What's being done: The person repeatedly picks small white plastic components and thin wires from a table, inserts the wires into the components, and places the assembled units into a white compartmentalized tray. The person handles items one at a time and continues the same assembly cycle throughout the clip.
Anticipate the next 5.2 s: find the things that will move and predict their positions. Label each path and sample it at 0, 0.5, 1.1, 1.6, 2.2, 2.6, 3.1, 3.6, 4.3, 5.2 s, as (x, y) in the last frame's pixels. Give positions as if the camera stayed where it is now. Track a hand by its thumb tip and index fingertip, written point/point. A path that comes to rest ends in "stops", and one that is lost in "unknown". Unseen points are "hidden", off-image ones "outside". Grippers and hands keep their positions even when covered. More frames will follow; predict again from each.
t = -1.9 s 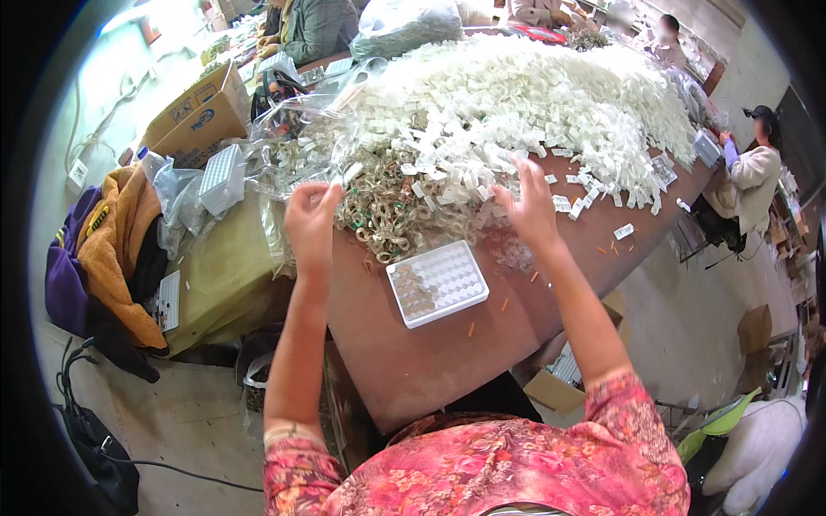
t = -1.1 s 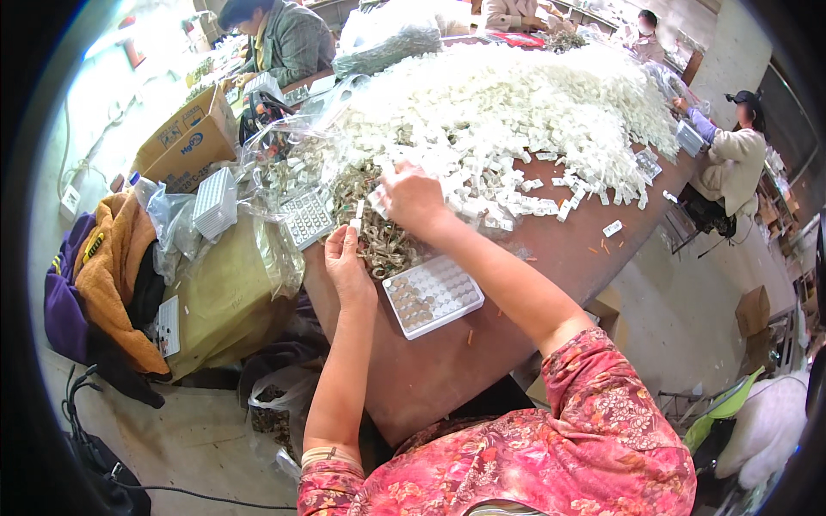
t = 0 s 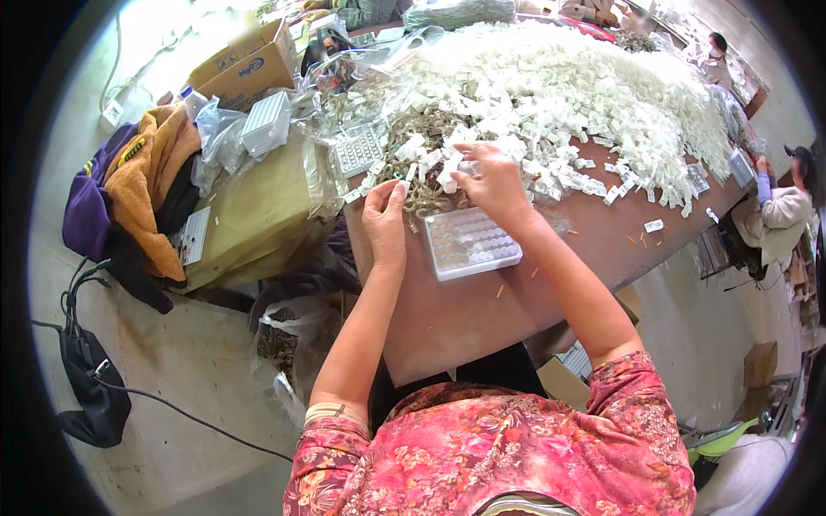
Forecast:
small white plastic battery case: (403, 188) (390, 207) (408, 241) (408, 250) (406, 264) (415, 271) (420, 285) (437, 295) (422, 317) (449, 349)
coiled LED wire bundle: hidden hidden (471, 171) (518, 130) (515, 172) (532, 169) (541, 173) (534, 243) (477, 341) (498, 385)
left hand: (398, 187)/(397, 181) (389, 213)/(385, 195) (405, 228)/(407, 219) (404, 234)/(402, 229) (429, 258)/(427, 244) (439, 264)/(438, 252) (444, 279)/(445, 273) (462, 285)/(462, 269) (447, 306)/(465, 289) (482, 347)/(497, 335)
right hand: (454, 172)/(456, 144) (489, 181)/(488, 170) (478, 163)/(479, 161) (525, 114)/(525, 113) (530, 165)/(530, 157) (546, 166)/(545, 164) (552, 170)/(554, 175) (545, 242)/(550, 242) (501, 363)/(495, 364) (509, 347)/(499, 338)

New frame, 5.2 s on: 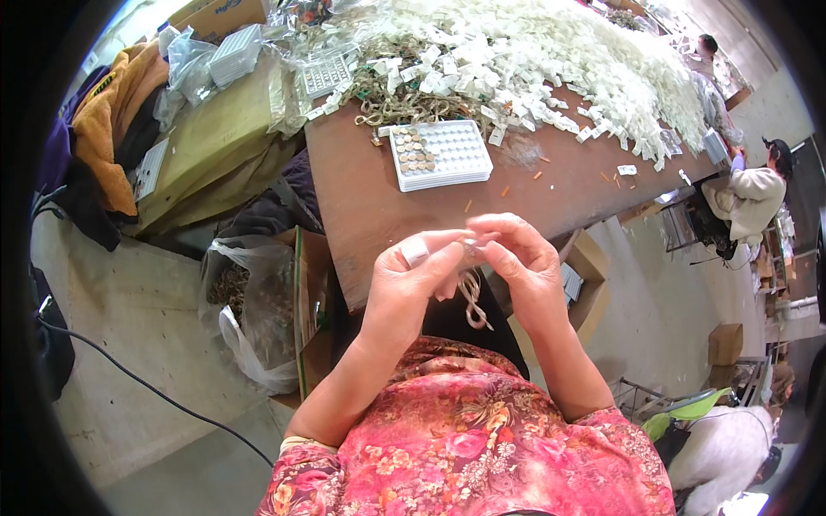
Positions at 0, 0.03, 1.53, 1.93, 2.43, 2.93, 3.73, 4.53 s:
small white plastic battery case: (414, 252) (413, 253) (421, 243) (399, 252) (406, 257) (401, 235) (398, 212) (452, 217)
coiled LED wire bundle: (472, 297) (466, 293) (452, 296) (481, 265) (483, 263) (465, 237) (446, 259) (479, 292)
left hand: (453, 248)/(470, 238) (451, 247)/(467, 236) (445, 239)/(458, 237) (434, 241)/(433, 230) (436, 247)/(434, 240) (406, 234)/(409, 201) (407, 237)/(393, 227) (445, 251)/(435, 224)
right hand: (485, 247)/(472, 238) (485, 247)/(472, 239) (464, 273)/(463, 275) (448, 253)/(454, 231) (451, 241)/(450, 230) (453, 222)/(454, 211) (417, 229)/(417, 230) (446, 235)/(442, 226)

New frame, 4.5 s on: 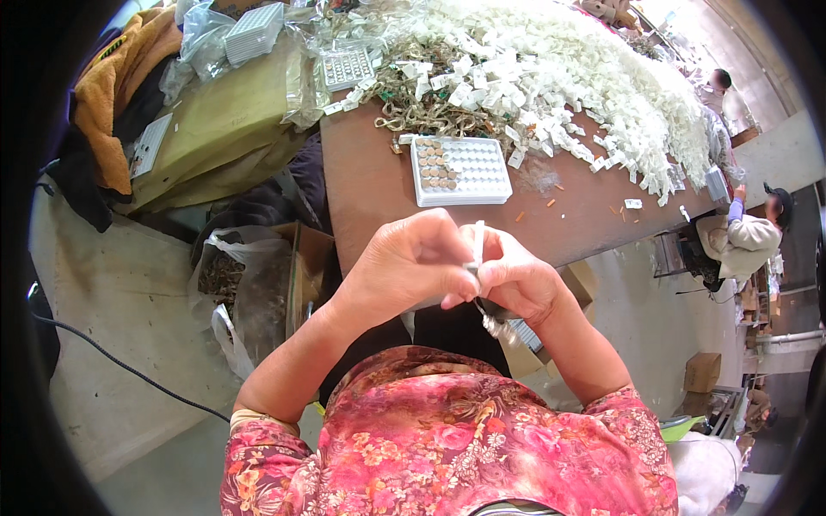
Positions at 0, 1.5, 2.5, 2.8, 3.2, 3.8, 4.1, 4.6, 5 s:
small white plastic battery case: (478, 248) (431, 222) (410, 195) (410, 195) (411, 191) (415, 188) (423, 189) (427, 190) (434, 192)
coiled LED wire bundle: (497, 325) (450, 286) (424, 257) (425, 258) (426, 252) stops
left hand: (467, 281)/(459, 253) (426, 236)/(420, 234) (397, 201)/(405, 201) (404, 205)/(402, 202) (399, 202)/(406, 196) (403, 201)/(408, 194) (408, 204)/(416, 197) (414, 207)/(421, 200) (415, 206)/(424, 202)
right hand: (471, 266)/(465, 254) (449, 263)/(451, 264) (465, 168)/(465, 162) (448, 145)/(442, 141) (447, 146)/(443, 142) (433, 200)/(432, 190) (438, 210)/(433, 200) (439, 206)/(438, 199) (443, 213)/(441, 204)

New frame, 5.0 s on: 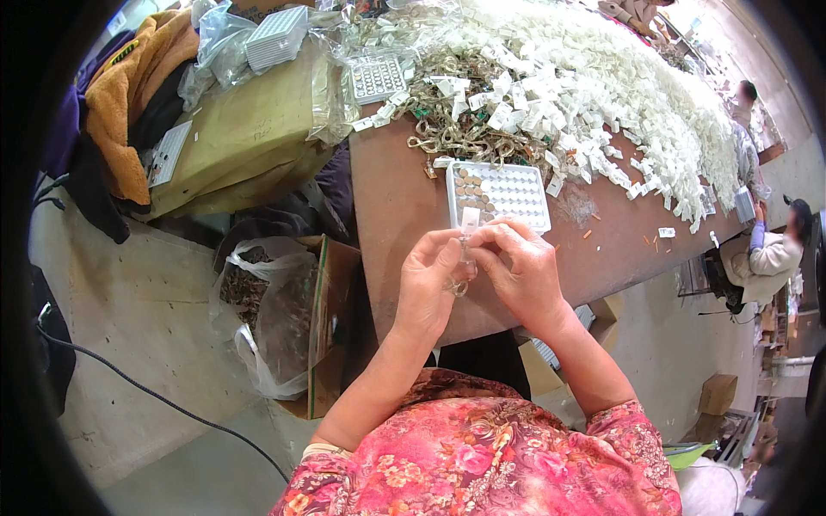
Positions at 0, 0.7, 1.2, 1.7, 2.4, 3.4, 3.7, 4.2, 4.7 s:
right hand: (479, 249)/(478, 240) (483, 236)/(486, 230) (507, 206)/(505, 178) (472, 266)/(444, 225) (528, 200)/(525, 189) (510, 198)/(507, 194) (500, 201)/(501, 193) (482, 240)/(480, 234) (477, 244)/(465, 226)

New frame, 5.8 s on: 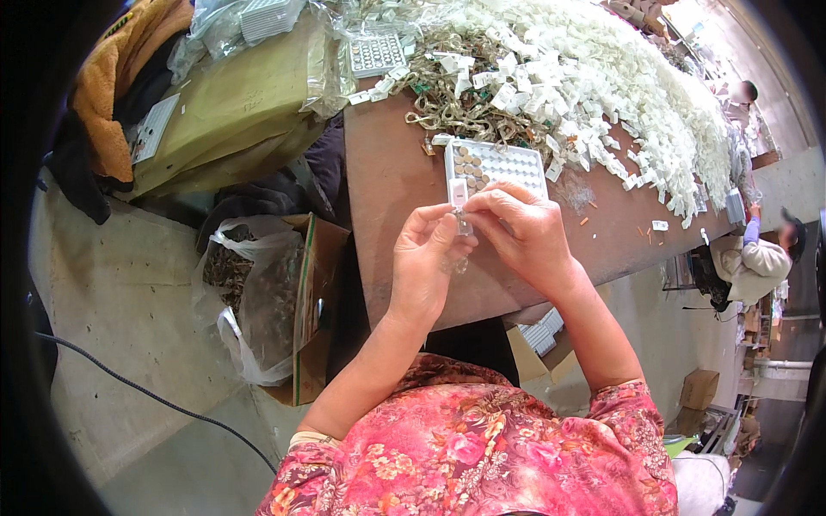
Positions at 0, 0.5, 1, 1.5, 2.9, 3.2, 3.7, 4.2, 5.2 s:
small white plastic battery case: (460, 200) (454, 198) (505, 249) (505, 250) (493, 240) (488, 238) (476, 231) (483, 234) (500, 243)
coiled LED wire bundle: (460, 264) (460, 269) (490, 297) (493, 302) (493, 284) (479, 284) (469, 279) (477, 282) (476, 288)
left hand: (446, 217)/(451, 207) (439, 216)/(446, 207) (490, 237)/(502, 231) (490, 236)/(507, 231) (478, 238)/(482, 225) (472, 235)/(480, 223) (458, 228)/(469, 217) (464, 230)/(472, 216) (486, 235)/(496, 229)
right hand: (472, 214)/(475, 206) (474, 231)/(465, 203) (516, 242)/(517, 229) (512, 261)/(516, 236) (574, 233)/(569, 225) (547, 244)/(552, 230) (505, 254)/(507, 243) (511, 248)/(515, 242) (518, 242)/(523, 238)

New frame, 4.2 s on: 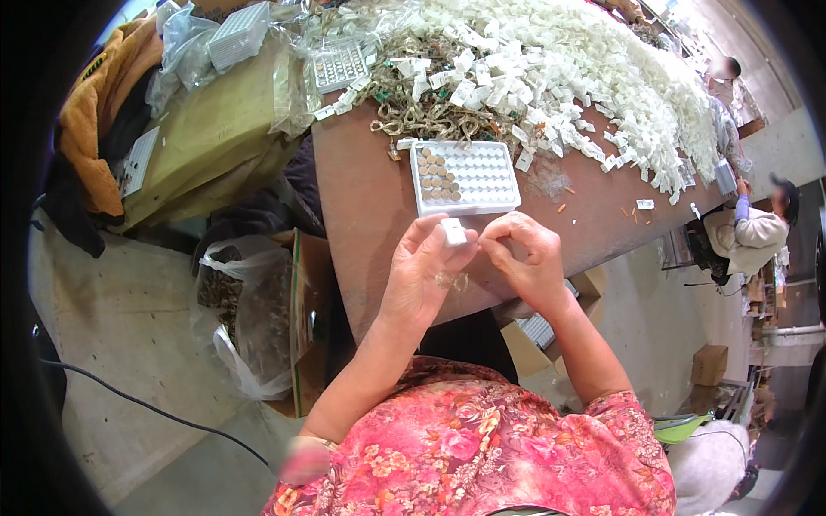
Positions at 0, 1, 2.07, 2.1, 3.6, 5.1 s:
small white plastic battery case: (453, 232) (470, 239) hidden hidden hidden hidden
small white plastic battery case: hidden hidden (350, 88) (357, 86) (401, 243) (427, 286)
coiled LED wire bundle: hidden hidden hidden hidden (544, 158) (479, 343)
left hand: (433, 230)/(441, 215) (456, 232)/(466, 225) (349, 75)/(337, 61) (351, 90)/(341, 76) (381, 256)/(394, 235) (459, 291)/(467, 279)
right hand: (484, 242)/(487, 237) (488, 236)/(492, 231) (541, 266)/(541, 262) (544, 266)/(544, 263) (542, 150)/(545, 157) (482, 294)/(480, 285)

